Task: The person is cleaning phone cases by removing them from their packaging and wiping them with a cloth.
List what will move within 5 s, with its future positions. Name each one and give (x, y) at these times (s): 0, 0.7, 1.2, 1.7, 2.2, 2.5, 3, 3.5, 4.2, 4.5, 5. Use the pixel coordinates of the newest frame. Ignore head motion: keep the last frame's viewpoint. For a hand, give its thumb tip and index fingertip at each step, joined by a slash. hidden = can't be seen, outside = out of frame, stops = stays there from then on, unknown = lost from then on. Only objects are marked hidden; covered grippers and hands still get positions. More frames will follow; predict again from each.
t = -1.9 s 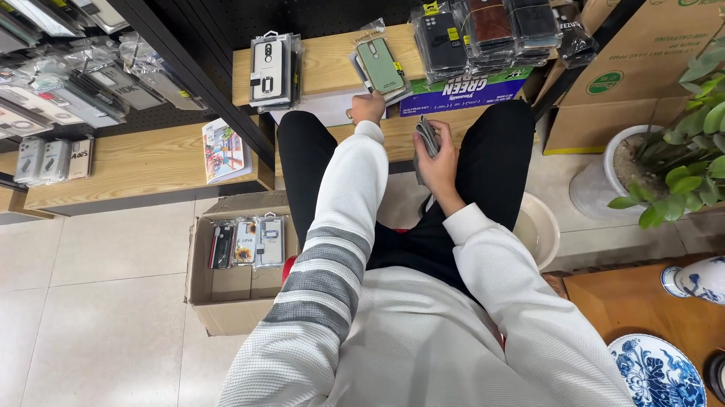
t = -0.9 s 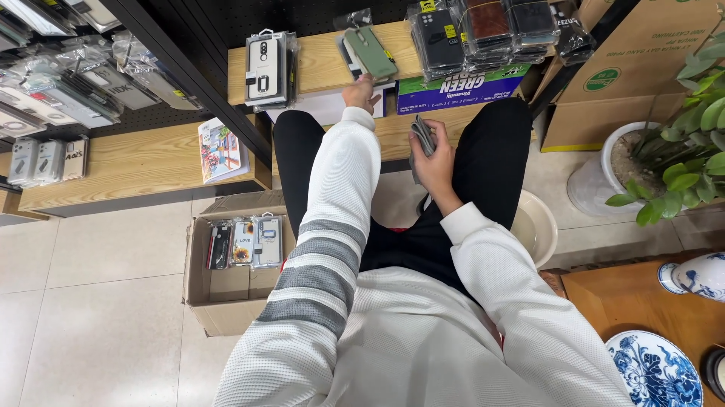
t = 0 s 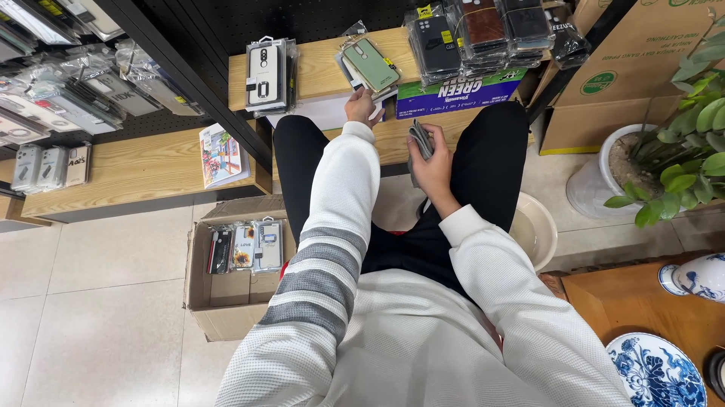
green phone case in plastic sleeve: (370, 64) (370, 62) (377, 57) (378, 56) (380, 45) (380, 45) (379, 47) (369, 45) (361, 112) (384, 138) (386, 140)
folded grey cloth: (420, 139) (420, 139) (419, 139) (421, 139) (421, 134) (419, 136) (418, 139) (418, 138) (404, 141) (389, 160) (402, 155)
white and black packaged phone case: (360, 72) (359, 71) (363, 70) (365, 69) (366, 59) (365, 58) (366, 60) (369, 58) (366, 64) stops
left hand: (371, 92)/(362, 91) (376, 92)/(371, 92) (381, 79)/(380, 86) (393, 89)/(390, 90) (399, 76)/(395, 76) (397, 76)/(394, 78) (397, 72)/(393, 79) (373, 51)/(377, 60) (357, 134)/(352, 119) (376, 165)/(373, 135) (375, 165)/(374, 133)
right hand: (411, 139)/(417, 128) (408, 138)/(415, 128) (408, 138)/(415, 129) (410, 137)/(417, 127) (409, 132)/(417, 121) (409, 135)/(415, 122) (405, 137)/(413, 130) (406, 139)/(414, 130) (397, 145)/(406, 125) (393, 163)/(383, 146) (401, 160)/(393, 144)

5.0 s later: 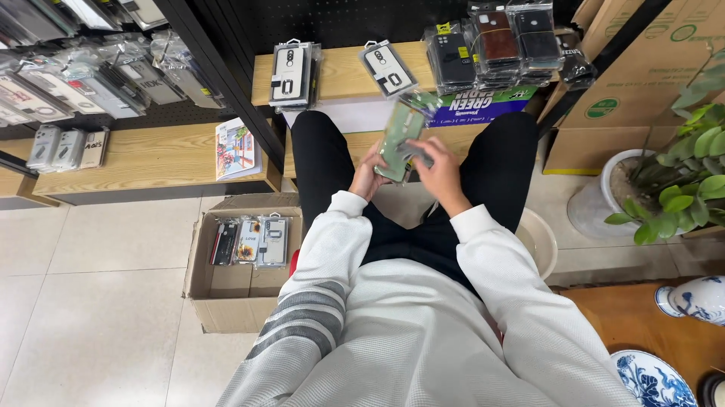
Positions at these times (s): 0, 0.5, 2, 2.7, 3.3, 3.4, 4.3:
folded grey cloth: (416, 154) (435, 136) (419, 145) (404, 156) (397, 164) (399, 162) (413, 152)
left hand: (389, 163)/(389, 134) (393, 169)/(399, 137) (388, 141)/(403, 149) (382, 136)/(390, 144) (379, 133)/(385, 142) (379, 139)/(384, 144) (380, 138)/(392, 142)
right hand: (414, 159)/(407, 143) (434, 141)/(435, 120) (419, 150)/(418, 136) (405, 159)/(401, 146) (392, 169)/(387, 156) (397, 166)/(391, 153) (407, 155)/(407, 144)

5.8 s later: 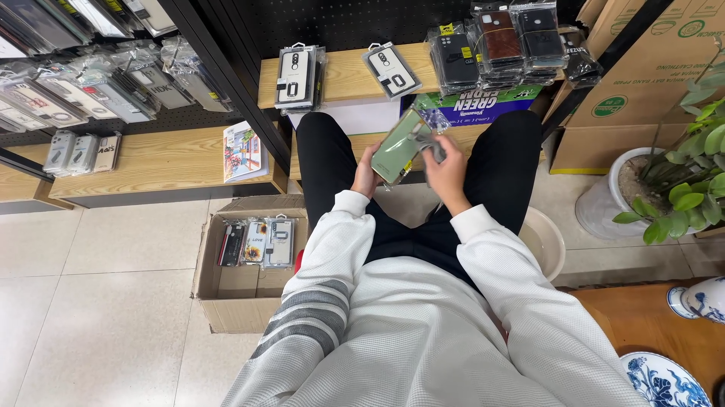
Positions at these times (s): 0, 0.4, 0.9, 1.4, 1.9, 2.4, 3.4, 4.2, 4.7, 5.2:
green phone case in plastic sleeve: (402, 145) (402, 147) (408, 156) (409, 160) (405, 151) (396, 142) (418, 156) (416, 162) (413, 148) (413, 161)
folded grey cloth: (432, 146) (414, 157) (435, 141) (433, 145) (415, 153) (413, 161) (452, 137) (435, 141) (402, 163) (421, 151)
left hand: (379, 143)/(389, 149) (386, 140)/(401, 143) (390, 144)/(408, 148) (397, 154)/(408, 150) (389, 152)/(400, 148) (385, 144)/(382, 138) (411, 149)/(414, 142) (394, 143)/(411, 157) (383, 136)/(399, 148) (387, 143)/(411, 154)
right hand: (424, 149)/(428, 141) (408, 161)/(407, 149) (434, 147)/(436, 139) (431, 147)/(431, 138) (412, 155)/(408, 144) (408, 165)/(404, 153) (451, 139)/(452, 129) (434, 144)/(436, 132) (405, 166)/(399, 152) (417, 156)/(419, 142)

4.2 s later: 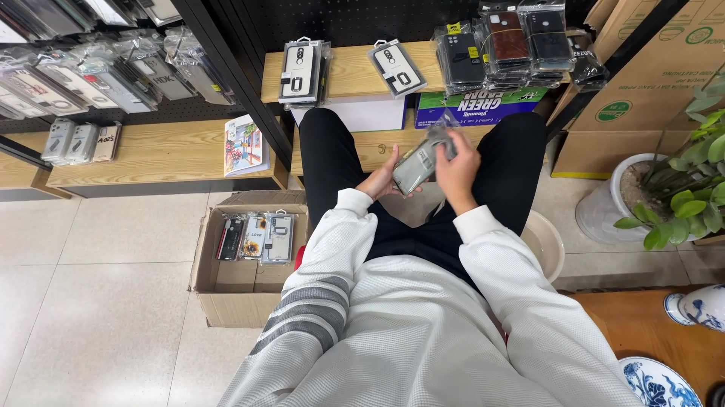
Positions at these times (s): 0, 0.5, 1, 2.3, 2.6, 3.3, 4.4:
green phone case in plastic sleeve: (420, 162) (418, 148) (417, 161) (420, 162) (410, 144) (394, 135) (418, 149)
folded grey cloth: (441, 141) (407, 162) (426, 150) (441, 143) (412, 164) (409, 162) (453, 141)
left hand: (400, 142)/(415, 156) (389, 134)/(403, 146) (392, 142)/(415, 154) (405, 132)/(417, 149) (386, 129)/(402, 139) (365, 128)/(379, 129) (399, 137)/(412, 143)
right hand: (440, 144)/(442, 132) (410, 165)/(404, 151) (422, 156)/(425, 141) (439, 147)/(439, 136) (411, 166)/(407, 153) (407, 167)/(402, 153) (454, 140)/(452, 133)

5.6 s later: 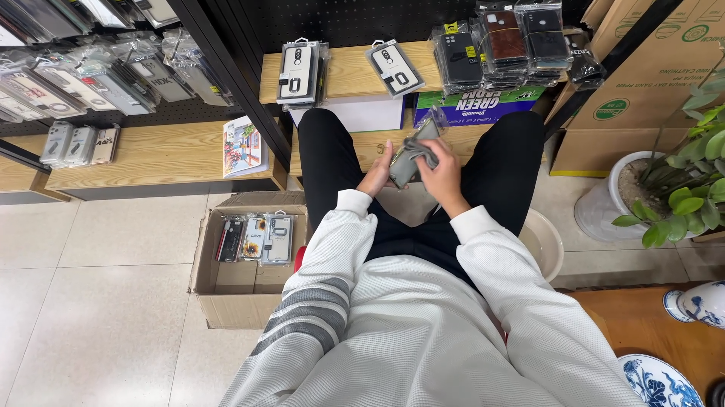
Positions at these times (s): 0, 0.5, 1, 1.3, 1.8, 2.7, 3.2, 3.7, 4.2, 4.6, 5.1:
folded grey cloth: (420, 151) (431, 146) (442, 142) (412, 159) (444, 140) (435, 146) (429, 148) (438, 143) (419, 156) (439, 144) (448, 139)
left hand: (398, 138)/(412, 147) (391, 138)/(410, 147) (405, 144)/(416, 159) (393, 140)/(398, 159) (402, 143)/(416, 155) (425, 163)/(417, 150) (426, 184)/(410, 153) (422, 167)/(415, 152) (408, 154)/(397, 143) (403, 153)/(399, 144) (398, 148)/(402, 146)
right hand: (418, 157)/(415, 143) (427, 150)/(429, 137) (437, 146)/(440, 135) (409, 164)/(405, 151) (441, 142)/(442, 132) (429, 147)/(430, 139) (425, 151)/(425, 143) (433, 147)/(435, 138) (415, 158)/(413, 148) (436, 143)/(435, 138) (447, 141)/(448, 134)

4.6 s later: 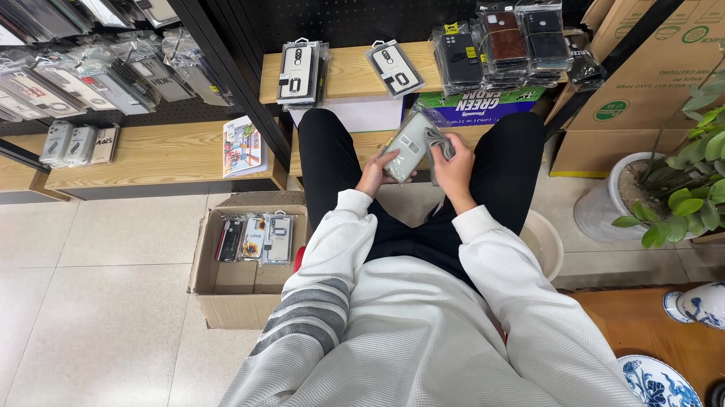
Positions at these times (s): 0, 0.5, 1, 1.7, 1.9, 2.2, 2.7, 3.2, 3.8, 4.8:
green phone case in plastic sleeve: (409, 146) (409, 146) (416, 151) (407, 153) (402, 147) (414, 151) (402, 141) (414, 148) (407, 138) (422, 162)
folded grey cloth: (439, 144) (449, 139) (455, 136) (430, 147) (414, 157) (439, 143) (431, 146) (438, 141) (413, 160) (448, 137)
left hand: (403, 152)/(399, 144) (399, 148)/(402, 146) (413, 161)/(416, 154) (401, 152)/(411, 141) (393, 151)/(402, 140) (409, 154)/(414, 141) (396, 146)/(389, 127) (410, 154)/(405, 139) (394, 137)/(392, 130) (419, 185)/(419, 151)
right hand: (436, 143)/(436, 138) (448, 141)/(449, 134) (454, 136)/(455, 130) (427, 149)/(425, 139) (412, 160)/(407, 147) (439, 144)/(436, 133) (430, 148)/(426, 137) (438, 145)/(440, 133) (413, 162)/(407, 149) (447, 139)/(448, 125)

